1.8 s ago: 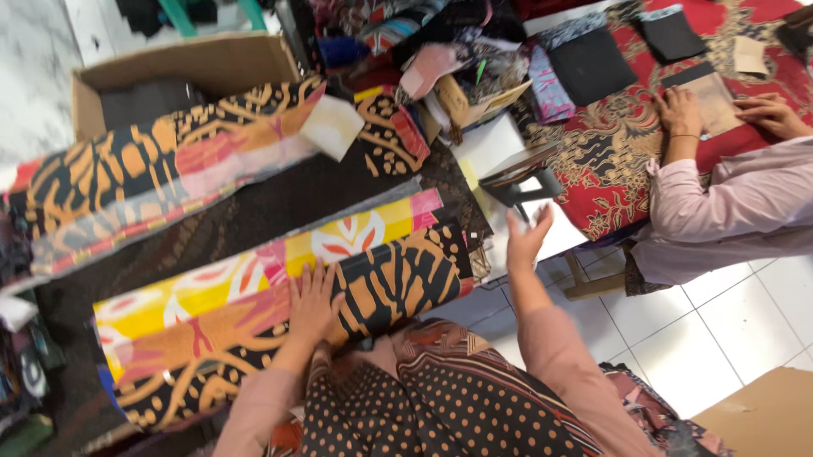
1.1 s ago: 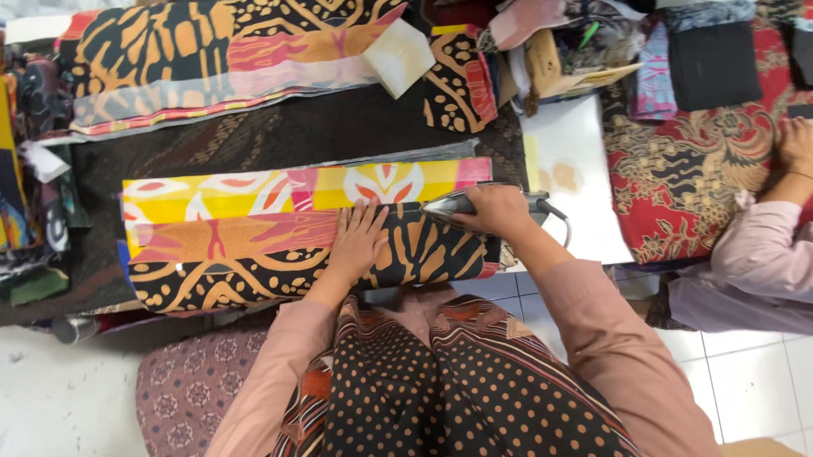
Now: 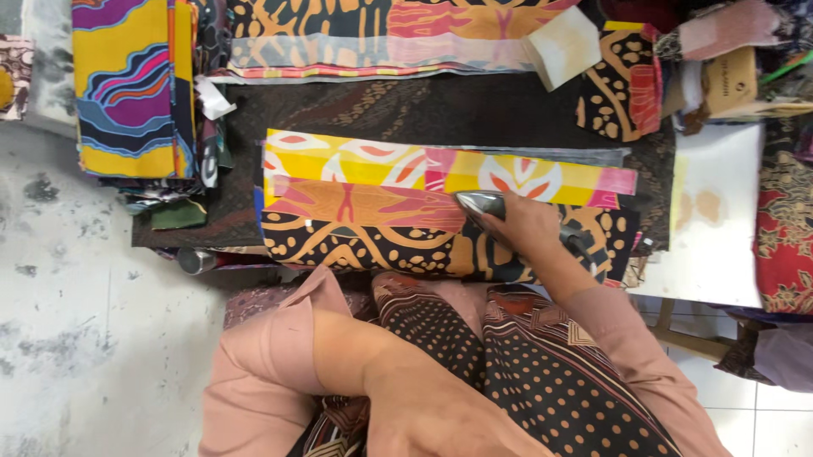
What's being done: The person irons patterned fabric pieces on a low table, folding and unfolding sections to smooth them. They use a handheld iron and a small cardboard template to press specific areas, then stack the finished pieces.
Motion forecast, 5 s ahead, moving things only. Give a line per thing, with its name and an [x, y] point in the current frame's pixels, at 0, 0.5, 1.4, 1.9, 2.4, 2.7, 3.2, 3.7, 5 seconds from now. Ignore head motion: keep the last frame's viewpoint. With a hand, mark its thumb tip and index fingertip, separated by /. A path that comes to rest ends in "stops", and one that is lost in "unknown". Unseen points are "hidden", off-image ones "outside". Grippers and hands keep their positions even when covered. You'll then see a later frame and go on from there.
gray clothes iron: [514, 220] [515, 223] [401, 196] [331, 184] [385, 192] [575, 221] [744, 190] [750, 210] [750, 210]
black, orange and pink butterfly-print fabric piece: [387, 28] [387, 28] [387, 28] [387, 28] [387, 28] [387, 28] [387, 28] [387, 28] outside
small cream cardboard template: [563, 47] [563, 47] [563, 47] [563, 47] [563, 47] [563, 47] [563, 47] [563, 47] [626, 77]
right hand: [486, 219]/[511, 207] [482, 224]/[506, 210] [374, 207]/[393, 189] [308, 198]/[323, 180] [361, 203]/[376, 185] [554, 229]/[575, 209] [762, 196]/[782, 192] [654, 244]/[686, 235] [578, 144]/[594, 123]

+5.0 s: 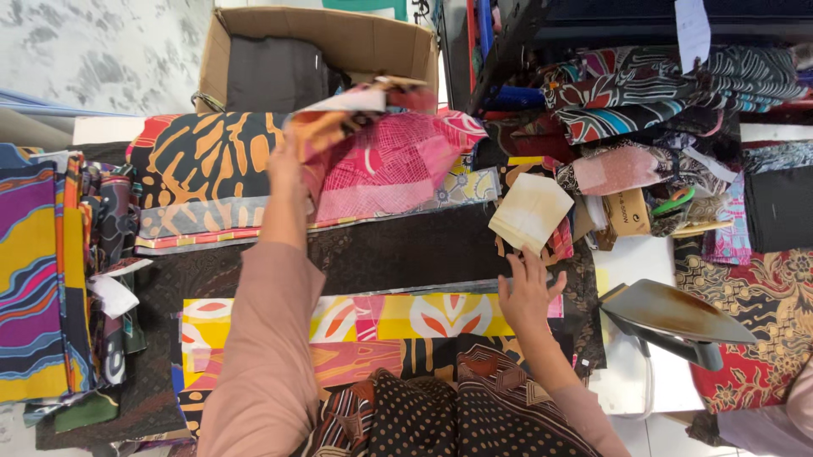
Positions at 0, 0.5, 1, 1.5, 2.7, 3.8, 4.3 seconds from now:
black, orange and pink butterfly-print fabric piece: [286, 146] [105, 103] [481, 430] outside [385, 368] [399, 403] [401, 380]
left hand: [305, 131]/[312, 137] [94, 90]/[110, 86] outside/[448, 443] outside [206, 383]/[191, 383] [184, 375]/[164, 367] [214, 362]/[199, 347]
right hand: [498, 276]/[509, 256] [440, 298]/[444, 272] [519, 377]/[532, 351] outside [582, 357]/[585, 353] [592, 352]/[591, 352] [576, 339]/[585, 337]

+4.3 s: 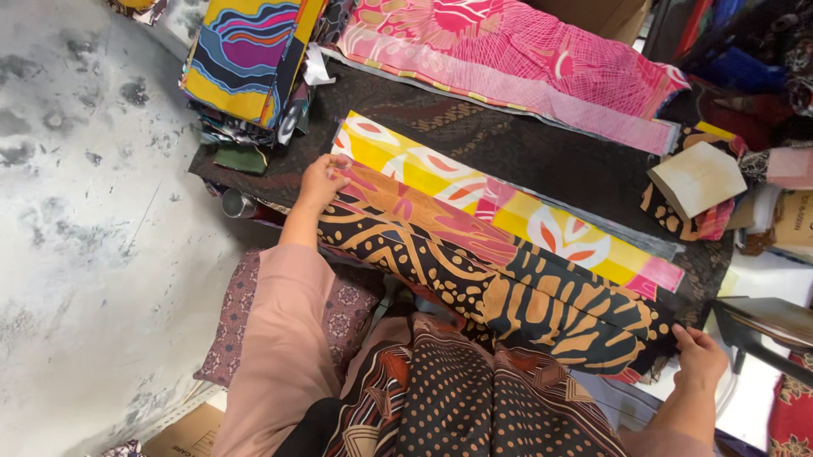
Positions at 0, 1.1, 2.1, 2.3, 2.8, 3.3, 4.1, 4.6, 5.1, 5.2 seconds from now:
black, orange and pink butterfly-print fabric piece: [489, 273] [481, 272] [503, 274] [507, 278] [500, 275] [481, 269] [476, 271] [470, 266] [494, 265] [493, 263]
left hand: [349, 179]/[346, 161] [384, 217]/[376, 184] [361, 181]/[352, 174] [363, 178]/[363, 170] [360, 175]/[355, 166] [344, 172]/[340, 171] [339, 166]/[334, 157] [333, 168]/[328, 164] [572, 315]/[598, 291] [578, 317]/[606, 295]
right hand: [673, 317]/[681, 321] [506, 277]/[526, 246] [688, 317]/[689, 328] [687, 329]/[690, 329] [676, 313]/[685, 317] [669, 316]/[675, 322] [667, 313]/[678, 318] [622, 315]/[650, 299] [606, 308]/[644, 291] [634, 314]/[681, 311]

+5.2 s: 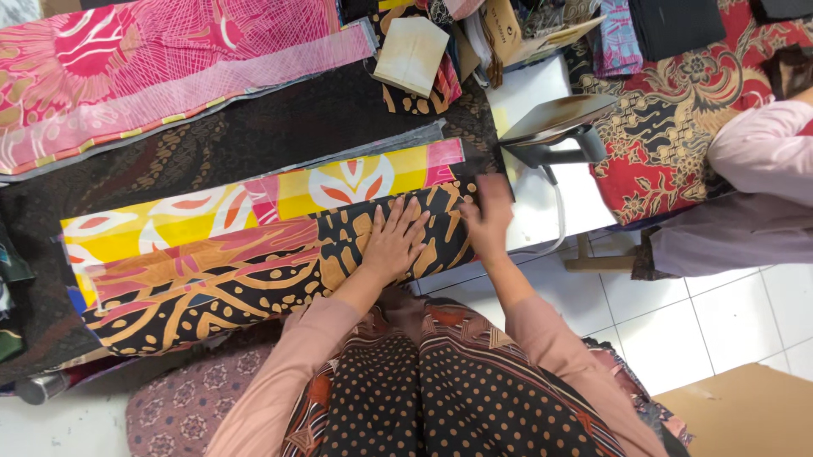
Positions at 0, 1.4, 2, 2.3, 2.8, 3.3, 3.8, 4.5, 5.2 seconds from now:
gray clothes iron: [556, 131] [589, 143] [591, 149] [591, 149] [592, 149] [494, 190] [443, 201] [397, 212] [315, 242]
left hand: [425, 243]/[428, 209] [413, 231]/[422, 211] [413, 230]/[423, 211] [413, 230]/[423, 212] [413, 235]/[423, 211] [418, 248]/[424, 213] [197, 266]/[187, 261] [143, 277]/[127, 279] [131, 277]/[120, 286]
right hand: [462, 206]/[488, 177] [601, 162]/[603, 155] [480, 190]/[489, 188] [481, 187]/[488, 188] [585, 166]/[609, 164] [485, 206]/[505, 185] [438, 217]/[455, 194] [393, 221]/[420, 199] [331, 250]/[357, 222]

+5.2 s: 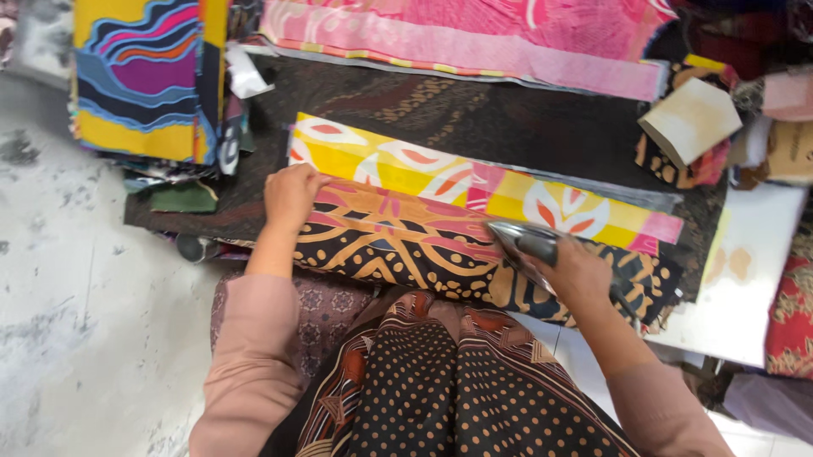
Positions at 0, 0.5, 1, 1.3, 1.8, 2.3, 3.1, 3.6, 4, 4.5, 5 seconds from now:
gray clothes iron: [549, 258] [421, 227] [368, 204] [362, 206] [597, 275] [802, 309] outside outside outside outside [800, 298]
black, orange and pink butterfly-print fabric piece: [476, 256] [470, 264] [483, 263] [483, 263] [483, 263] [483, 263] [487, 274] [510, 302] [616, 131] [518, 176] [507, 166]
left hand: [330, 181]/[315, 182] [318, 181]/[310, 183] [280, 233]/[277, 225] [292, 242]/[289, 232] [369, 238]/[369, 229] [476, 232]/[480, 223] [340, 239]/[343, 236] [303, 234]/[298, 227] [332, 87]/[332, 69] [343, 173]/[307, 147] [328, 173]/[285, 141]
right hand: [520, 259]/[554, 246] [399, 230]/[428, 216] [350, 207]/[377, 194] [339, 206]/[364, 193] [585, 267]/[596, 252] [771, 303]/[803, 306] [657, 288]/[666, 280] [731, 300]/[732, 294] outside [685, 266]/[698, 265] outside

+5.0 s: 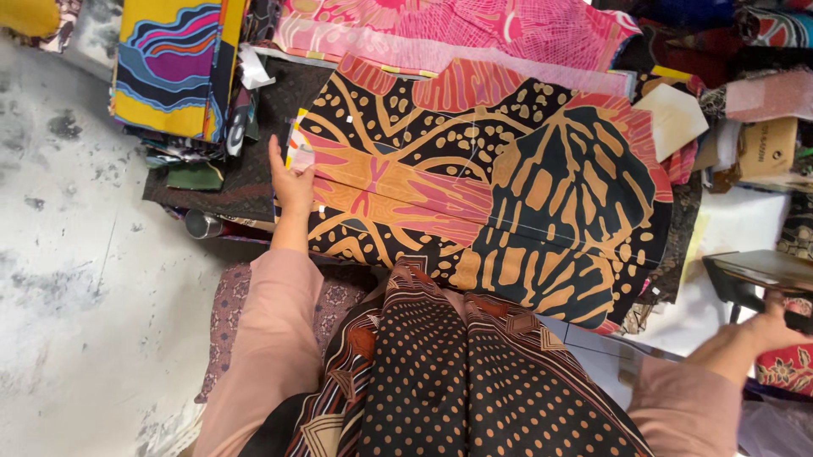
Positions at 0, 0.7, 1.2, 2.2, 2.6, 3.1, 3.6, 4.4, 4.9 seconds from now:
gray clothes iron: [766, 287] [378, 187] [365, 182] [526, 231] [481, 215] [632, 268] [666, 273] [450, 168] [426, 101]
left hand: [314, 165]/[273, 134] [300, 176]/[259, 148] [298, 177]/[258, 149] [303, 165]/[266, 150] [299, 163]/[267, 148] [302, 166]/[273, 149] [304, 164]/[277, 147] stops
right hand: [787, 278]/outside [349, 193]/[364, 176] [340, 186]/[356, 170] [490, 229]/[513, 210] [450, 215]/[471, 202] [593, 263]/[621, 257] [637, 259]/[666, 262] [421, 172]/[438, 156] [399, 107]/[419, 89]

